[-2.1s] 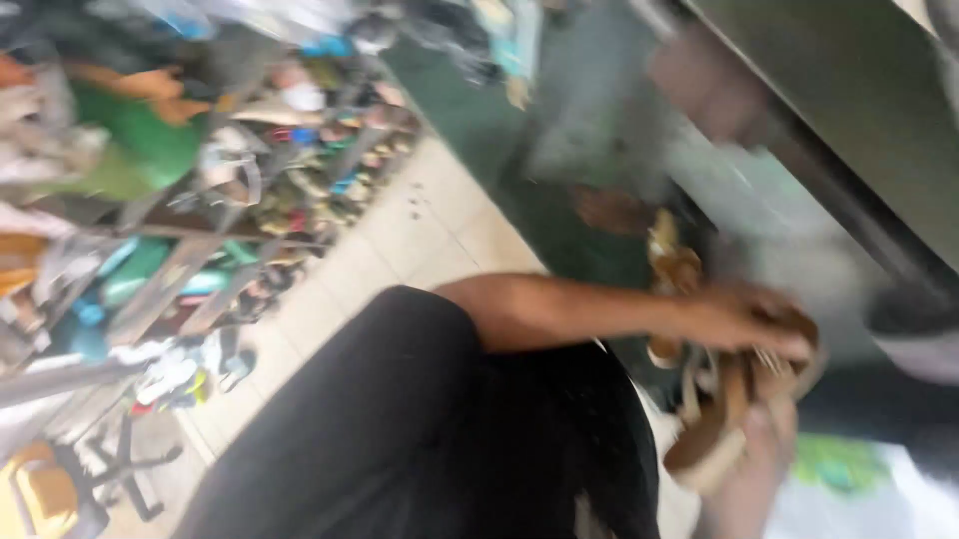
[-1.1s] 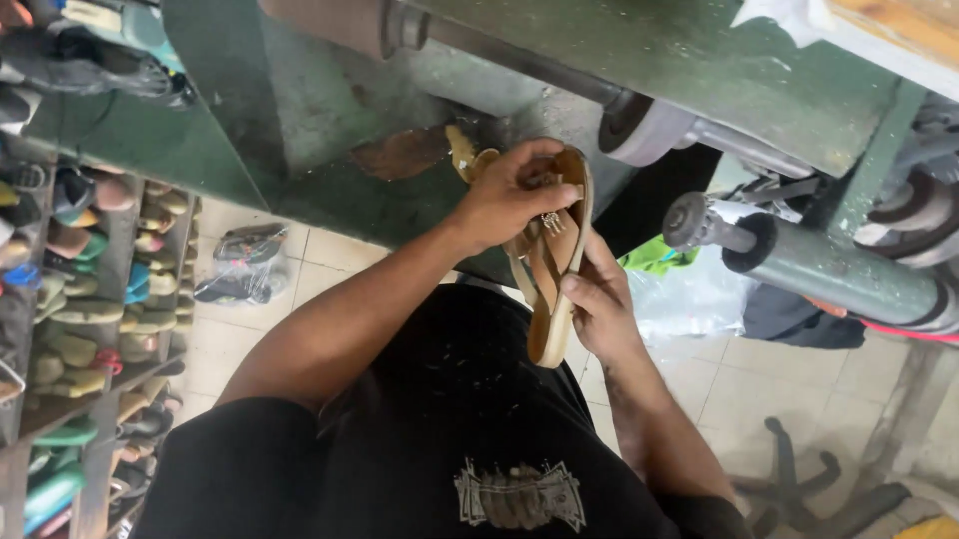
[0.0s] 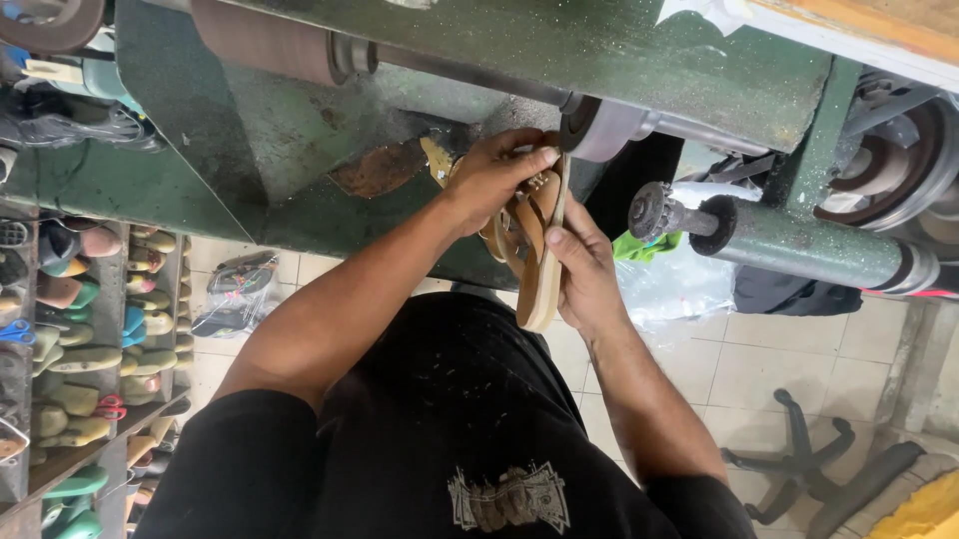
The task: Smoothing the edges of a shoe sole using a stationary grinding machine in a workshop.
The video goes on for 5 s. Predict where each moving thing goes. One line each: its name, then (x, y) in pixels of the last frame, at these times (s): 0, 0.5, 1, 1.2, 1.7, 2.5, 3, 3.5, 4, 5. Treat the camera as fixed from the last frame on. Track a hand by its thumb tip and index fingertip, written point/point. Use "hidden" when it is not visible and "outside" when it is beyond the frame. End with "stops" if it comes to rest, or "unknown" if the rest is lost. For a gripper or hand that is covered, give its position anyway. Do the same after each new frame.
tan strappy sandal: (541, 232) (541, 245) (521, 258) (523, 258) (538, 250) (545, 218) (544, 242) (531, 233) (546, 237) (545, 248)
left hand: (558, 148)/(546, 134) (560, 166)/(547, 142) (537, 189)/(531, 170) (549, 197)/(541, 169) (564, 170)/(557, 158) (557, 137)/(544, 143) (564, 162)/(550, 151) (542, 184)/(529, 174) (550, 189)/(539, 177) (554, 203)/(533, 195)
right hand: (550, 227)/(551, 179) (551, 249)/(556, 191) (519, 277)/(540, 211) (521, 300)/(545, 218) (545, 277)/(558, 200) (551, 219)/(546, 168) (554, 262)/(551, 195) (542, 242)/(544, 197) (536, 336)/(567, 248) (527, 360)/(566, 266)

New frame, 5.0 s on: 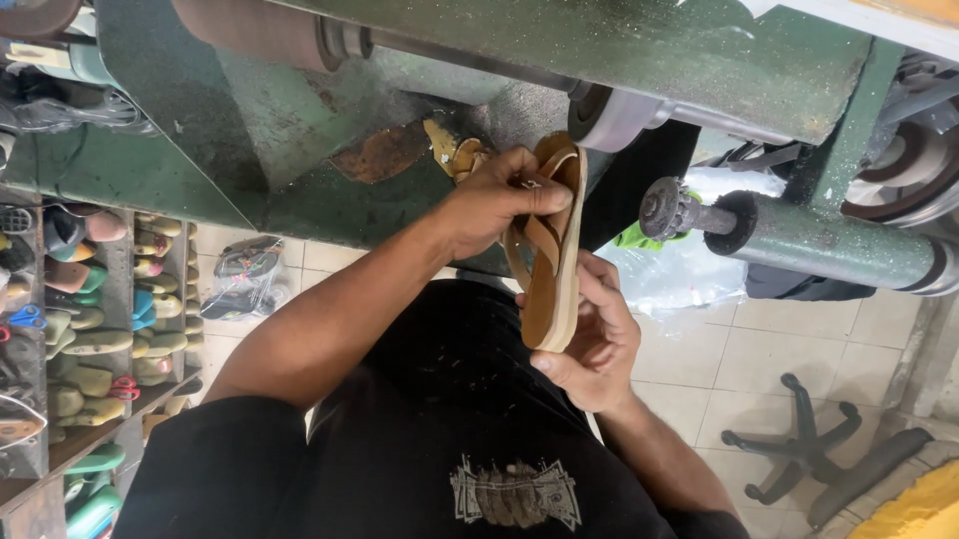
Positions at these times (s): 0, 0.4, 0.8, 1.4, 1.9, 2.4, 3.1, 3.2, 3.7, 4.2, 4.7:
tan strappy sandal: (553, 243) (555, 201) (562, 176) (560, 185) (559, 228) (566, 190) (567, 211) (566, 227) (551, 262) (564, 223) (565, 179)
left hand: (564, 194)/(542, 184) (556, 145)/(537, 151) (558, 118)/(543, 136) (554, 128)/(539, 141) (557, 175)/(548, 178) (561, 133)/(551, 158) (560, 153)/(543, 165) (559, 175)/(547, 181) (559, 181)/(552, 198) (565, 150)/(554, 175) (552, 121)/(547, 148)
right hand: (532, 362)/(575, 264) (550, 291)/(581, 206) (568, 242)/(594, 171) (565, 268)/(588, 191) (560, 326)/(590, 235) (575, 262)/(598, 187) (569, 295)/(592, 212) (563, 332)/(592, 237) (537, 388)/(577, 292) (560, 321)/(591, 233) (571, 256)/(598, 180)

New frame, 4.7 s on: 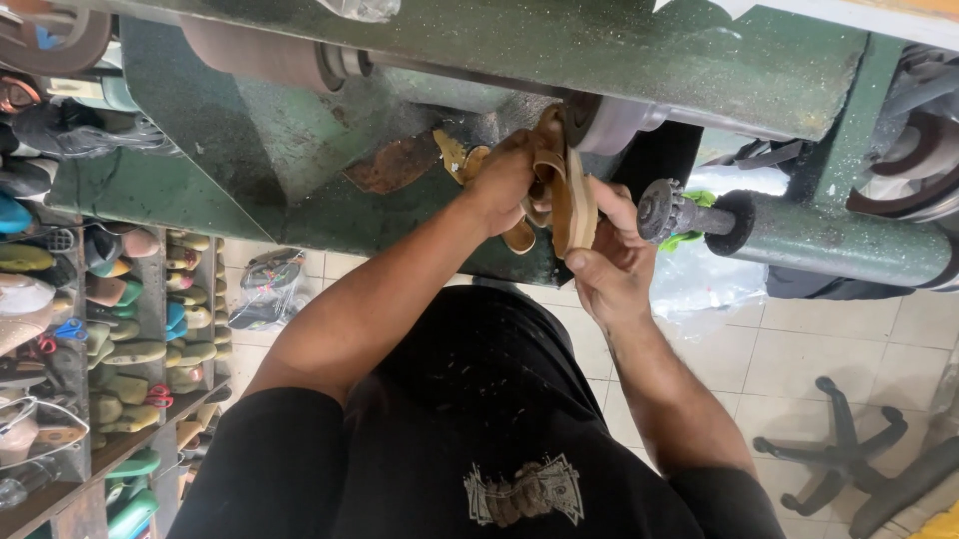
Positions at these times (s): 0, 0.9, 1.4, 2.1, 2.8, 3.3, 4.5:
tan strappy sandal: (563, 183) (560, 163) (550, 161) (565, 170) (564, 155) (563, 169) (562, 212)
left hand: (551, 126)/(547, 153) (541, 129)/(549, 135) (508, 111)/(502, 98) (553, 218)/(558, 166) (551, 179)/(560, 139) (549, 171)/(558, 131) (548, 216)/(563, 178)
right hand: (569, 258)/(595, 183) (563, 227)/(585, 158) (553, 218)/(568, 166) (574, 236)/(593, 186) (558, 206)/(582, 156) (562, 200)/(583, 154) (556, 234)/(581, 185)

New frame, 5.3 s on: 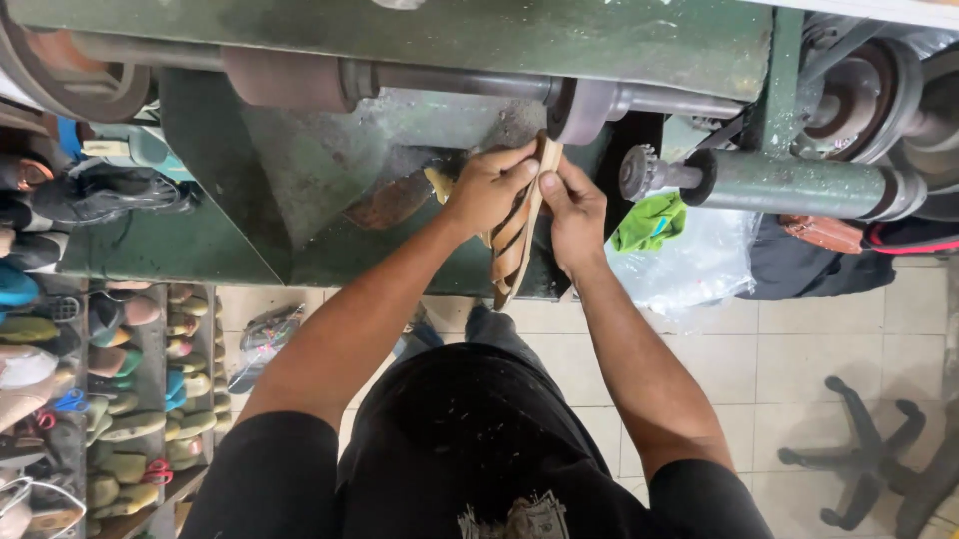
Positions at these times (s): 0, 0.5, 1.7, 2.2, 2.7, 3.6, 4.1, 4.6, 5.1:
tan strappy sandal: (520, 222) (535, 233) (534, 219) (541, 194) (550, 221) (549, 228) (545, 188) (549, 204) (540, 281)
left hand: (539, 165)/(539, 142) (542, 160)/(543, 156) (552, 179)/(552, 162) (543, 142)/(549, 128) (549, 177)/(552, 155) (547, 186)/(548, 156) (537, 150)/(544, 133) (546, 165)/(550, 145) (542, 282)/(537, 194)
right hand: (544, 170)/(551, 149) (561, 176)/(548, 157) (561, 164)/(551, 143) (555, 151)/(546, 162) (563, 160)/(550, 151) (563, 166)/(547, 156) (538, 165)/(541, 158) (556, 164)/(544, 158) (564, 231)/(563, 189)

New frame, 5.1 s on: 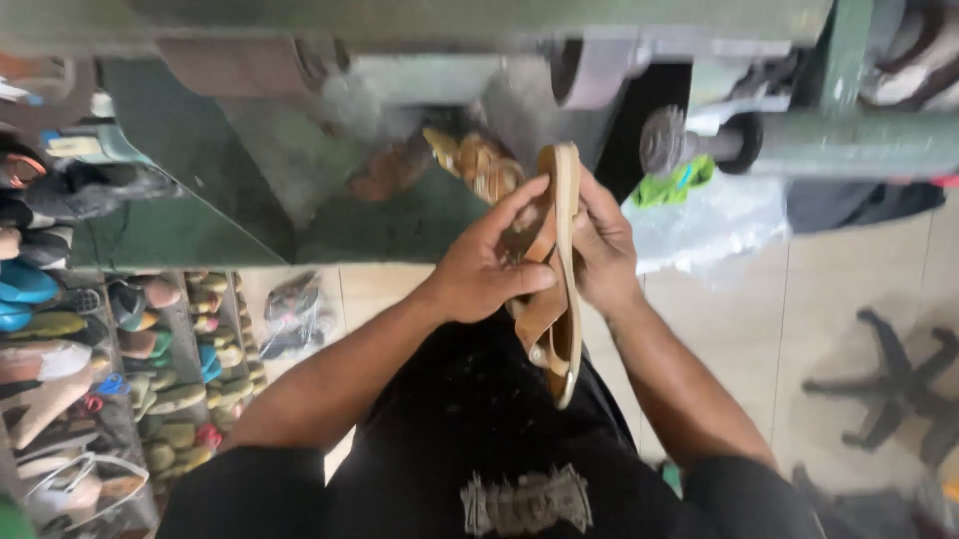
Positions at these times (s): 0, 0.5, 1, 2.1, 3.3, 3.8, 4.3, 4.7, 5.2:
tan strappy sandal: (554, 273) (697, 347) outside outside outside outside (954, 230) outside outside
left hand: (556, 278)/(546, 175) (686, 338)/(708, 281) outside outside (954, 135)/(923, 124) outside outside/(954, 154) outside/(919, 146) (935, 131)/(907, 145)
right hand: (580, 214)/(577, 163) (634, 417)/(680, 384) outside outside outside outside outside outside outside

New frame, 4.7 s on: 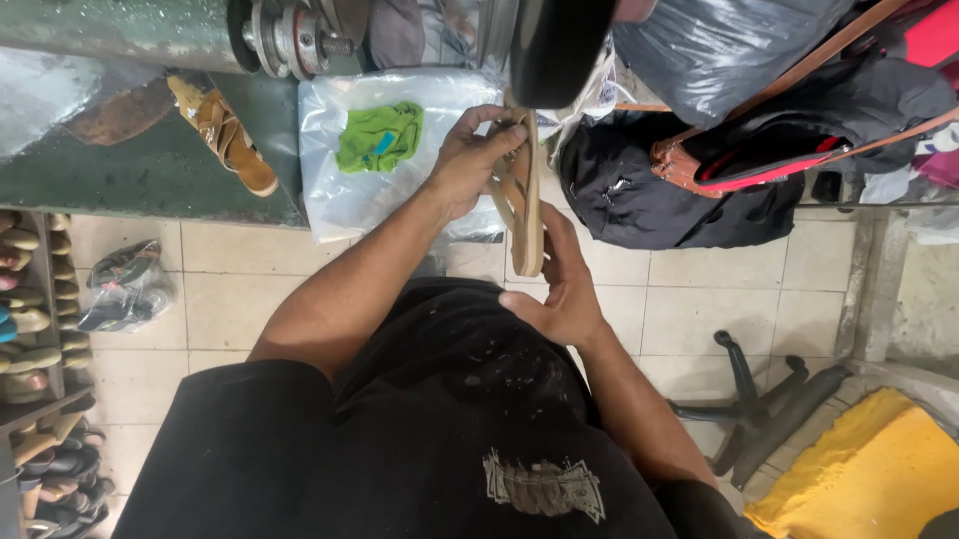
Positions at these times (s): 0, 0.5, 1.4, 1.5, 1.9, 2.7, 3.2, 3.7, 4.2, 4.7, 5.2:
tan strappy sandal: (521, 192) (532, 154) (519, 119) (517, 123) (505, 153) (523, 190) (511, 174) (504, 145) (501, 132) (482, 178) (505, 149)
left hand: (525, 125)/(510, 112) (515, 95)/(518, 115) (511, 141)/(516, 113) (507, 139)/(516, 108) (507, 144)/(513, 111) (534, 141)/(519, 112) (523, 157)/(506, 114) (512, 122)/(493, 87) (485, 126)/(469, 110) (487, 138)/(493, 104) (506, 127)/(493, 120)
right hand: (499, 296)/(538, 203) (520, 211)/(559, 153) (510, 144)/(531, 114) (511, 150)/(532, 112) (520, 150)/(531, 111) (540, 119)/(522, 122) (495, 243)/(520, 166) (482, 197)/(501, 144) (506, 150)/(512, 131) (541, 128)/(536, 121) (499, 217)/(526, 151)

